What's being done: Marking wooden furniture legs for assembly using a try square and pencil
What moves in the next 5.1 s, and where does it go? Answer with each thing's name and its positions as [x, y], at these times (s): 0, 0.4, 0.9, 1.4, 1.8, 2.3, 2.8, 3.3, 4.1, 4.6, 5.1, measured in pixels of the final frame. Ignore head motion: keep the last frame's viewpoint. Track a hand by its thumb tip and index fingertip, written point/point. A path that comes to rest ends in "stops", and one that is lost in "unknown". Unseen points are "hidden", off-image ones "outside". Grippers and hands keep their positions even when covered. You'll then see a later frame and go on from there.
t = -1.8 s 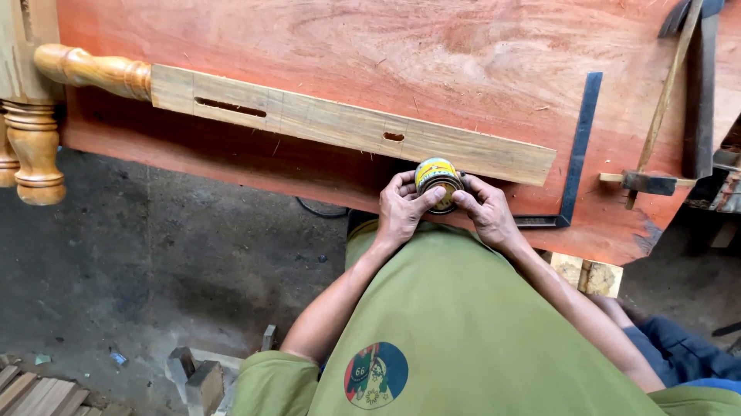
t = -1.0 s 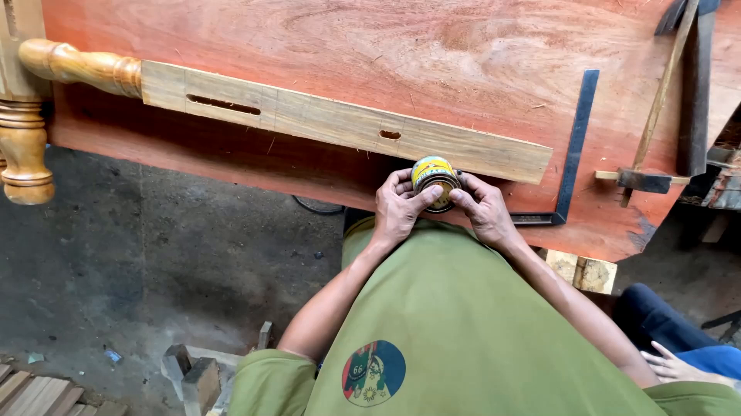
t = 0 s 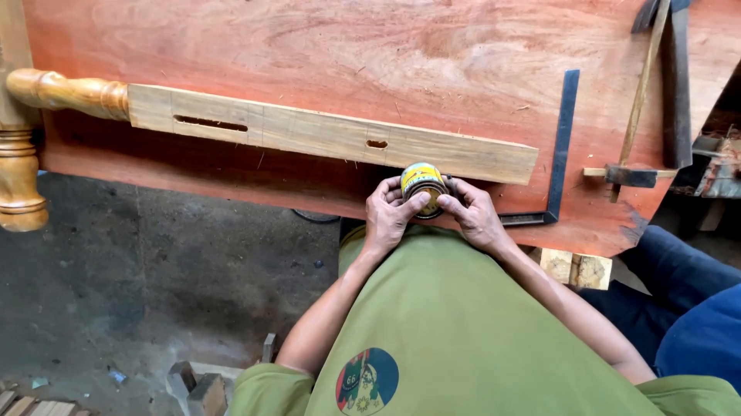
small yellow tin can: [423, 190] [425, 190] [425, 189] [426, 190] [425, 190] [425, 189] [425, 189] [424, 189] [454, 209] [469, 214] [469, 214]
wooden leg with turned end and mortises: [281, 128] [281, 128] [281, 128] [281, 128] [281, 128] [281, 128] [281, 128] [281, 128] [281, 128] [305, 135] [320, 168]
thin dark marking pen: hidden hidden [483, 136] [430, 153] [427, 151] [437, 151] [442, 151] [448, 157] [493, 159] [518, 160] [538, 100]
left hand: [429, 195]/[409, 179] [430, 193]/[411, 179] [430, 190]/[408, 179] [428, 192]/[407, 180] [428, 191]/[407, 181] [428, 192]/[408, 180] [428, 190]/[408, 181] [429, 190]/[407, 180] [413, 198]/[388, 184] [276, 148]/[282, 99] [312, 199]/[286, 153]
right hand: [435, 194]/[430, 184] [436, 192]/[429, 185] [480, 135]/[471, 137] [429, 150]/[422, 152] [423, 150]/[417, 154] [433, 149]/[424, 151] [438, 148]/[430, 151] [445, 155]/[436, 155] [451, 240]/[463, 190] [486, 210]/[515, 139] [525, 143]/[523, 98]

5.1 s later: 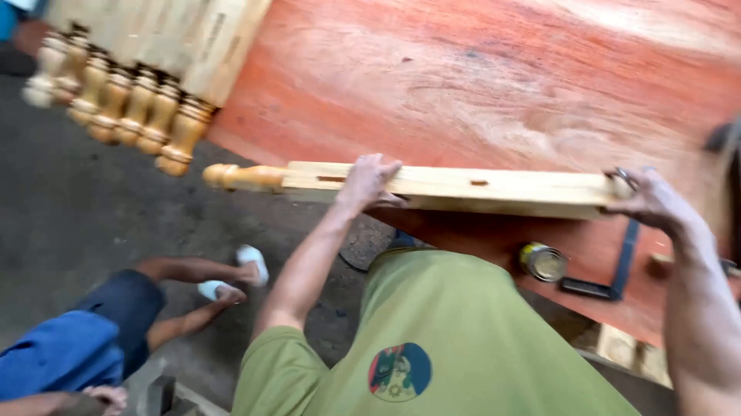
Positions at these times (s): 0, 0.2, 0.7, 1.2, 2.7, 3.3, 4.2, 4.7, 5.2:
small yellow tin can: [542, 261] [542, 261] [542, 261] [542, 261] [542, 261] [542, 261] [542, 261] [528, 248] [411, 220]
wooden leg with turned end and mortises: [419, 187] [407, 173] [414, 177] [413, 175] [408, 97] [512, 106] [533, 126] stops
thin dark marking pen: [619, 177] hidden hidden hidden [426, 44] [587, 76] hidden hidden [449, 218]
left hand: [405, 210]/[397, 168] [407, 176]/[397, 150] [388, 198]/[397, 161] [399, 199]/[401, 156] outside [263, 157]/[285, 138] [579, 188]/[594, 176] [312, 236]/[274, 255] [416, 232]/[395, 206]
right hand: [604, 210]/[605, 175] [602, 180]/[605, 159] [602, 178]/[612, 191] [615, 167]/[615, 187] [384, 106]/[436, 49] [558, 123]/[547, 81] [557, 275]/[582, 219] [518, 268]/[541, 228] [422, 243]/[439, 187]

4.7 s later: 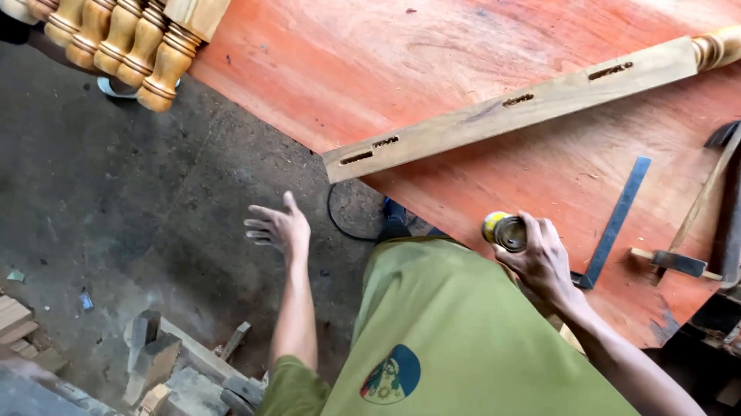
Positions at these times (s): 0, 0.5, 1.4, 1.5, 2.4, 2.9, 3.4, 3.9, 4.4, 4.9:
small yellow tin can: [505, 231] [390, 189] [394, 182] stops
thin dark marking pen: hidden [426, 190] hidden hidden [420, 175] [418, 175] hidden hidden hidden hidden
left hand: [290, 195]/[251, 209] [392, 202]/[376, 173] [396, 191]/[382, 169] [397, 191]/[383, 169] [398, 191]/[382, 171] [394, 188]/[380, 172] stops
right hand: [491, 250]/[521, 212] [395, 213]/[420, 157] [400, 186]/[404, 166] stops

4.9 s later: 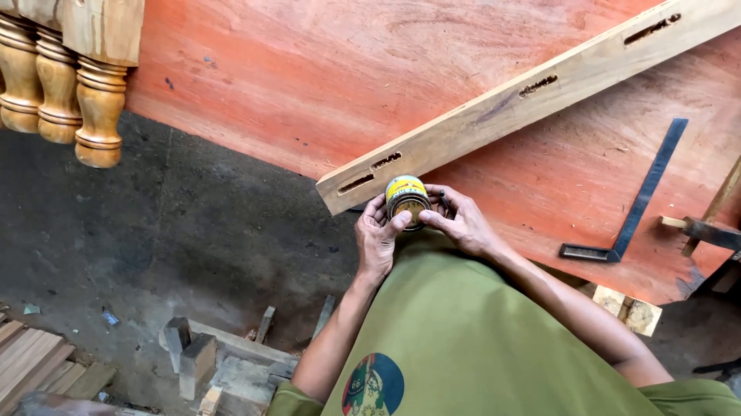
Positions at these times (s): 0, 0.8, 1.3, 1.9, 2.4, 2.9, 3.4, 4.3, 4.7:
small yellow tin can: [408, 202] [407, 202] [408, 203] [409, 202] [408, 203] [407, 203] [407, 202] [451, 226] [584, 221]
wooden leg with turned end and mortises: [556, 86] [556, 86] [556, 86] [556, 86] [556, 86] [556, 86] [556, 86] [556, 86] [579, 89]
thin dark marking pen: hidden hidden hidden [461, 195] [443, 172] [430, 172] [436, 176] hidden hidden
left hand: [412, 214]/[392, 191] [412, 215]/[392, 192] [413, 215]/[392, 192] [412, 214]/[391, 192] [411, 213]/[390, 192] [413, 212]/[391, 193] [411, 211]/[390, 192] [456, 224]/[434, 204] [405, 212]/[357, 197]
right hand: [419, 215]/[421, 189] [419, 216]/[422, 189] [419, 217]/[421, 189] [439, 200]/[436, 181] [445, 167]/[435, 170] [422, 167]/[414, 174] [431, 174]/[430, 181] [450, 261]/[450, 204] [564, 240]/[599, 201]

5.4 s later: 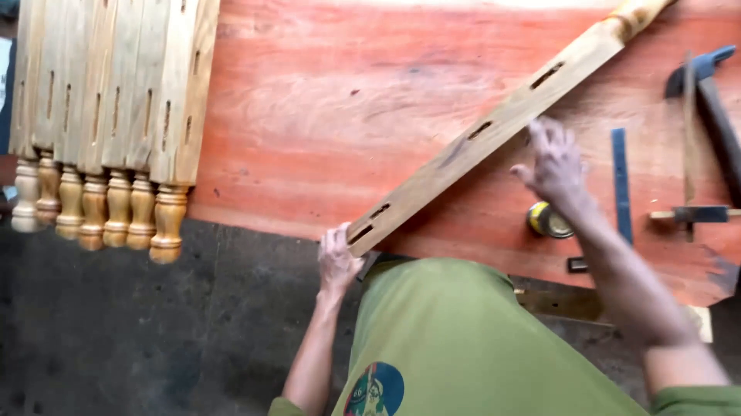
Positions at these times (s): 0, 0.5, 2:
wooden leg with turned end and mortises: [509, 119] [473, 134] [667, 409]
left hand: [375, 251]/[349, 225] [313, 242]/[299, 212] outside
right hand: [512, 170]/[532, 119] [489, 145]/[455, 112] outside

